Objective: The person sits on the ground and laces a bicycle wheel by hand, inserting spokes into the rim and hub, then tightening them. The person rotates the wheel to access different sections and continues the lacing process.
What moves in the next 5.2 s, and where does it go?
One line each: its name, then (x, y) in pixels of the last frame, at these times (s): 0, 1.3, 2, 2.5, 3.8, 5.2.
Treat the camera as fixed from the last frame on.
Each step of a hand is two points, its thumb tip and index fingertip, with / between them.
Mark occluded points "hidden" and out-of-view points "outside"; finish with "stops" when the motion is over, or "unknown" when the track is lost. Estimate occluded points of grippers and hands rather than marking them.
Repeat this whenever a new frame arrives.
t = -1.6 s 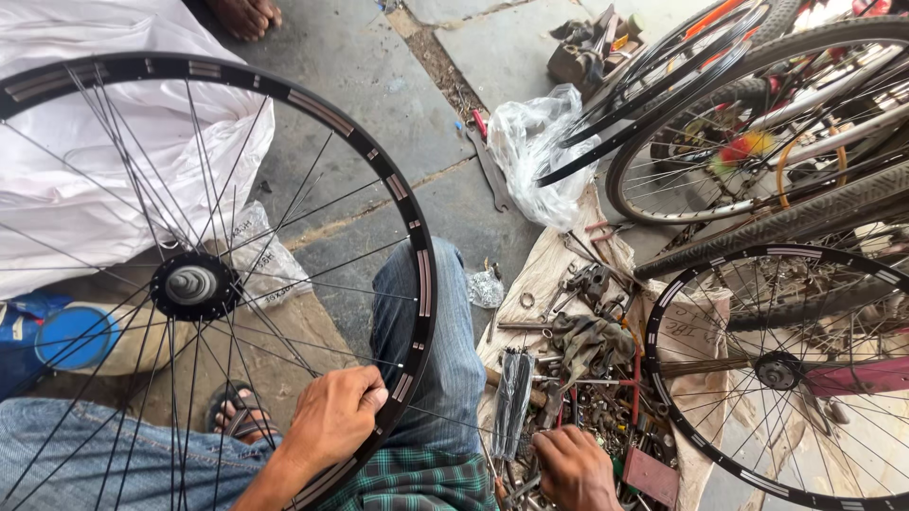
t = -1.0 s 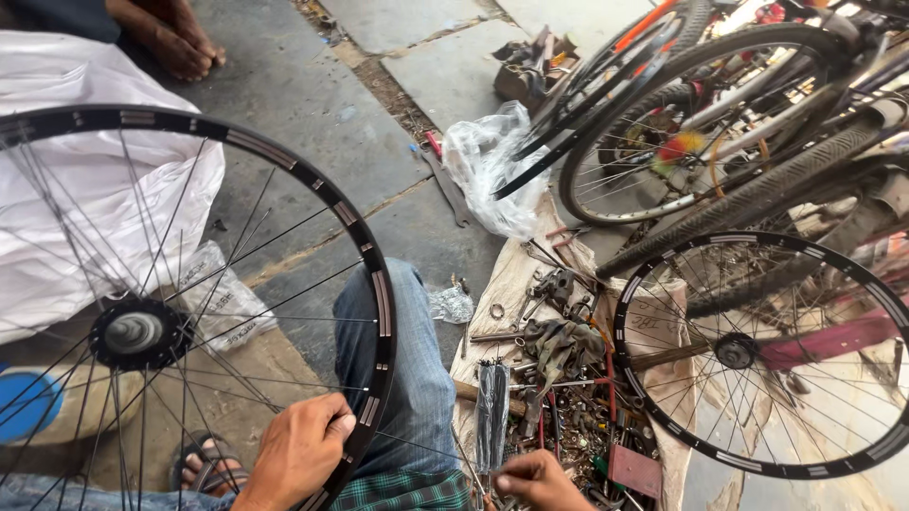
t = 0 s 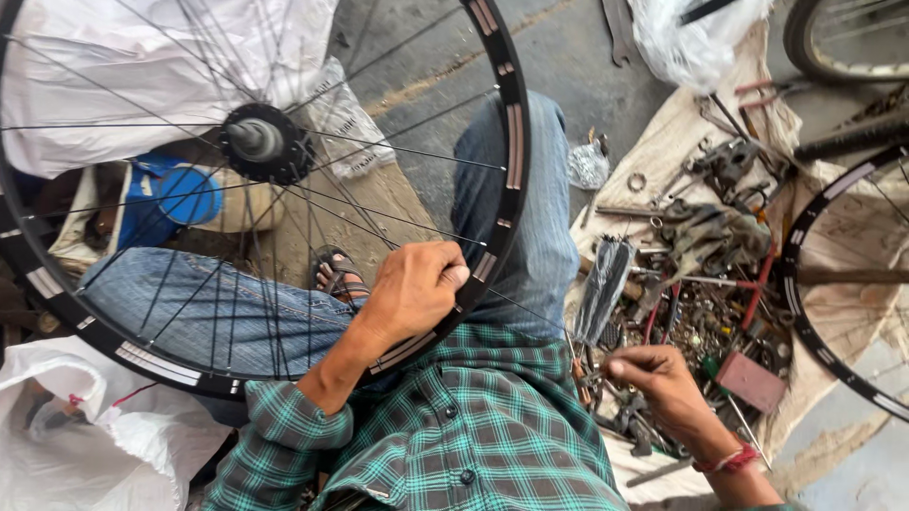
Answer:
black bicycle wheel with partly laced spokes: (264, 143) (269, 139) (268, 139) (265, 138) (283, 131) (266, 150)
single loose black spoke: (525, 309) (527, 307) (527, 307) (524, 304) (336, 219) (338, 213)
right hand: (609, 367)/(600, 361) (556, 343)/(552, 321) (548, 337)/(565, 323) (541, 336)/(547, 311) (370, 235)/(375, 207) (372, 243)/(369, 197)

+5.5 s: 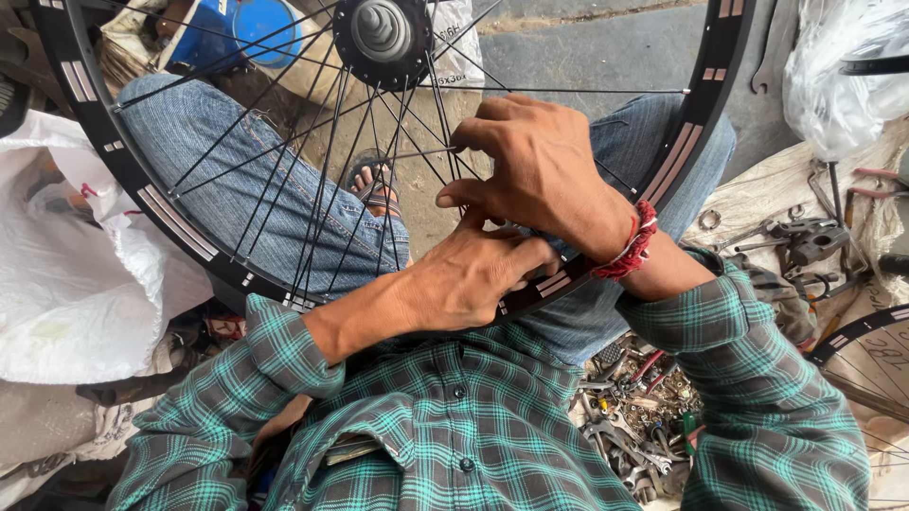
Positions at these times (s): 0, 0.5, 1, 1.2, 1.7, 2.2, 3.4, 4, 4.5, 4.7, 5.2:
black bicycle wheel with partly laced spokes: (382, 35) (378, 36) (383, 36) (379, 39) (383, 36) (378, 31) (385, 35) (424, 38) (371, 35) (381, 37) (413, 32)
single loose black spoke: (425, 152) (422, 148) (424, 148) (422, 150) (426, 147) (424, 149) (435, 149) (643, 180) (649, 231) stops
left hand: (512, 282)/(546, 267) (518, 283)/(551, 261) (514, 282)/(563, 251) (516, 287)/(554, 269) (520, 288)/(572, 257) (519, 276)/(556, 250) (499, 283)/(525, 278) (450, 298)/(470, 288) (442, 293)/(459, 280) (442, 298)/(465, 279) (389, 291)/(395, 267)
right hand: (444, 200)/(462, 146) (438, 206)/(463, 141) (441, 203)/(468, 142) (441, 202)/(466, 142) (443, 204)/(470, 145) (441, 203)/(466, 144) (450, 201)/(475, 142) (674, 119)/(697, 120) (658, 219)/(664, 217) (657, 215)/(661, 213) (670, 210)/(674, 210)

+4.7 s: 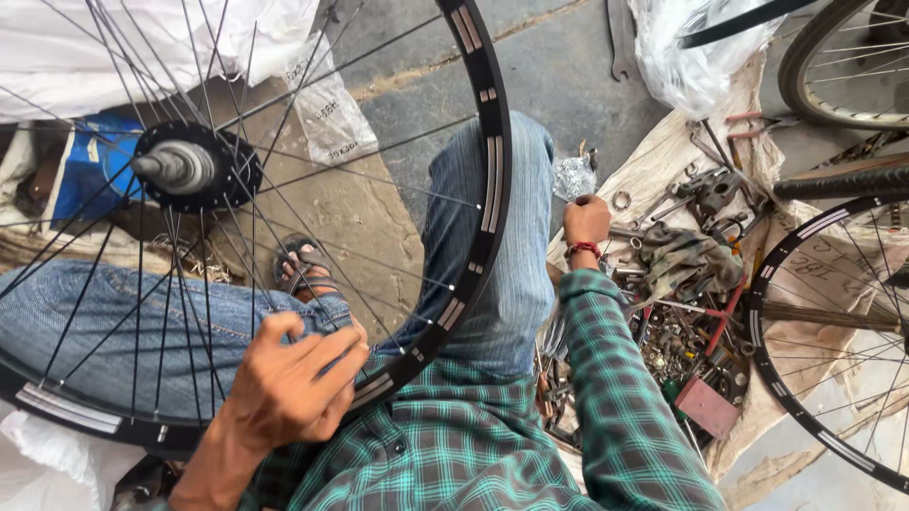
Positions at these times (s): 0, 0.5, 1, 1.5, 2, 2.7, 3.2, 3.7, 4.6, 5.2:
black bicycle wheel with partly laced spokes: (193, 168) (205, 160) (203, 161) (197, 167) (194, 167) (190, 169) (188, 170) (198, 164) (167, 182) (171, 194)
single loose black spoke: (572, 221) (577, 222) (574, 221) hidden hidden hidden hidden hidden hidden (354, 359)
small silver spoke nipple: hidden hidden hidden hidden hidden hidden hidden hidden (299, 372) (273, 359)
left hand: (345, 369)/(360, 344) (257, 393)/(267, 364) (289, 349)/(288, 341) (294, 348)/(293, 339) (296, 345)/(295, 338) (296, 345)/(294, 340) (294, 347)/(292, 342) (290, 340)/(293, 333) (305, 388)/(311, 361) (277, 362)/(270, 357)
right hand: (574, 202)/(578, 198) (584, 193)/(589, 191) (575, 191)/(590, 183) (563, 185)/(588, 176) (563, 182)/(582, 177) (573, 175)/(585, 168) (553, 163)/(553, 161) (569, 168)/(575, 171) (322, 380)/(285, 397) (355, 340)/(382, 335)

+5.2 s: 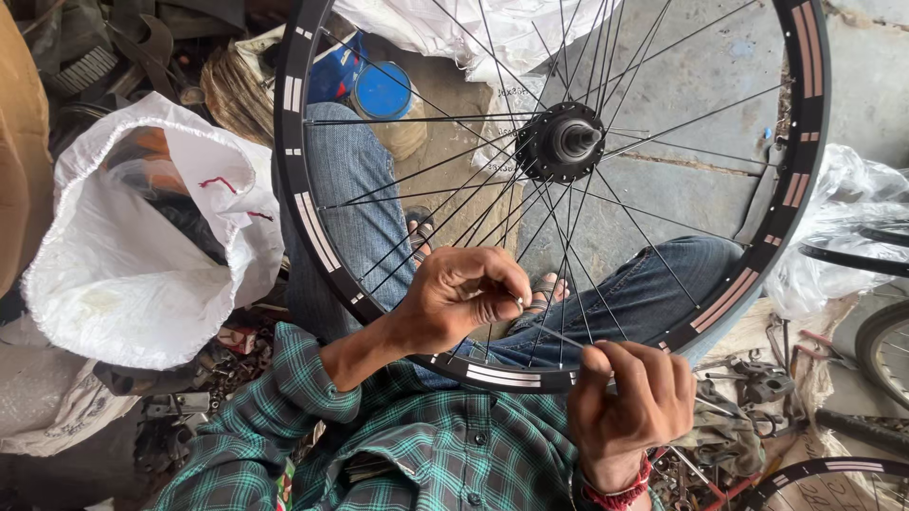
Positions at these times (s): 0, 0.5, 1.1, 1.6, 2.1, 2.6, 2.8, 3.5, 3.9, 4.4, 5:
black bicycle wheel with partly laced spokes: (561, 143) (563, 135) (565, 142) (562, 135) (549, 127) (542, 125) (555, 127) (527, 176) (526, 174) (516, 178) (518, 175)
single loose black spoke: (568, 342) (572, 324) (569, 338) hidden hidden hidden hidden hidden hidden (605, 400) (607, 395)
left hand: (519, 307)/(522, 300) (530, 309)/(535, 301) (539, 314)/(536, 306) (545, 313)/(563, 297) (536, 293)/(561, 271) (424, 182)/(451, 141) (426, 171)/(449, 117) (606, 345)/(604, 339) (592, 345)/(576, 341) stops
right hand: (590, 330)/(603, 338) (599, 329)/(623, 336) (590, 338)/(623, 327) (690, 304)/(749, 313) (739, 187)/(771, 173) (733, 183)/(755, 173) (734, 181)/(755, 175) unknown

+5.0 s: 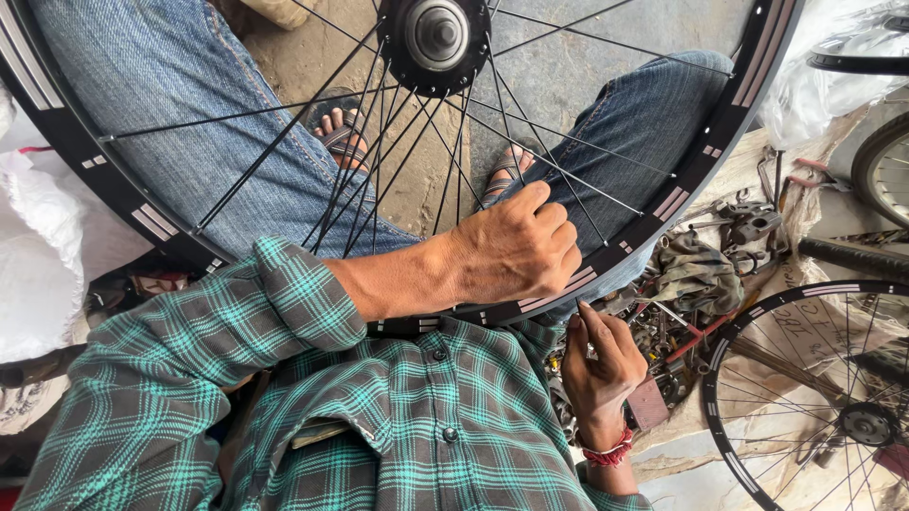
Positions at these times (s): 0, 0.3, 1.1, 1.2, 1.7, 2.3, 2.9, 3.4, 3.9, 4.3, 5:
black bicycle wheel with partly laced spokes: (435, 40) (430, 40) (430, 32) (428, 33) (429, 23) (425, 24) (422, 19) (434, 29) (429, 24) (449, 14) (449, 18)
left hand: (552, 256)/(534, 252) (552, 258)/(534, 254) (587, 273)/(612, 257) (591, 269)/(624, 254) (587, 271)/(624, 247) (570, 275)/(624, 244) (552, 307)/(589, 276) (372, 265)/(362, 221) (581, 301)/(583, 282) (586, 275)/(623, 268) (593, 275)/(621, 265)
right hand: (578, 316)/(584, 303) (580, 314)/(587, 300) (585, 315)/(589, 304) (587, 315)/(589, 303) (585, 308)/(591, 305) (587, 307)/(596, 305) (575, 310)/(596, 295) (580, 317)/(598, 302) (578, 314)/(594, 301) (580, 309)/(594, 306) (597, 309)/(599, 307)

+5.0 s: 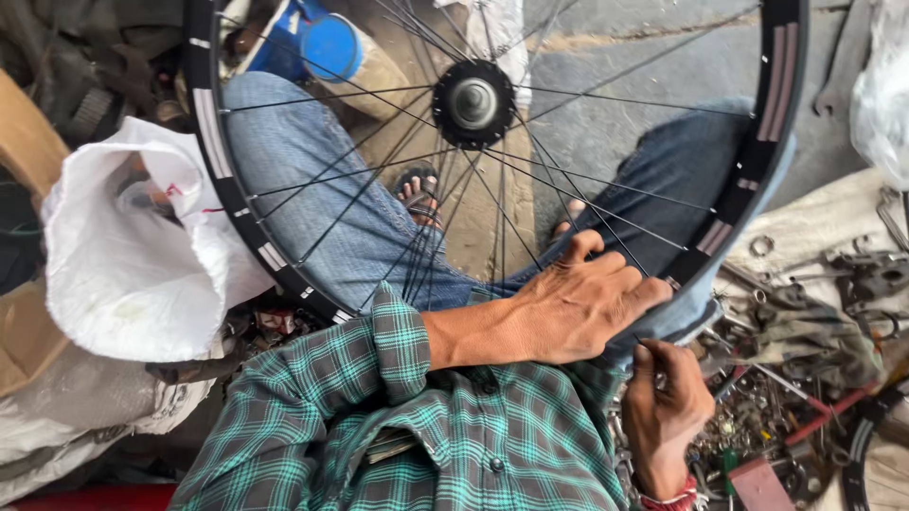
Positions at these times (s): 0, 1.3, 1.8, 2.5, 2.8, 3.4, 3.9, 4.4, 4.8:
black bicycle wheel with partly laced spokes: (473, 104) (456, 104) (454, 105) (456, 109) (458, 109) (451, 111) (456, 110) stops
left hand: (624, 307)/(652, 297) (609, 308)/(655, 284) (614, 302)/(653, 284) (608, 310)/(654, 286) (614, 310)/(660, 286) (614, 309)/(661, 277) stops
right hand: (644, 345)/(647, 343) (642, 351)/(644, 328) (640, 348)/(642, 342) (630, 345)/(639, 338) (617, 346)/(643, 327) stops

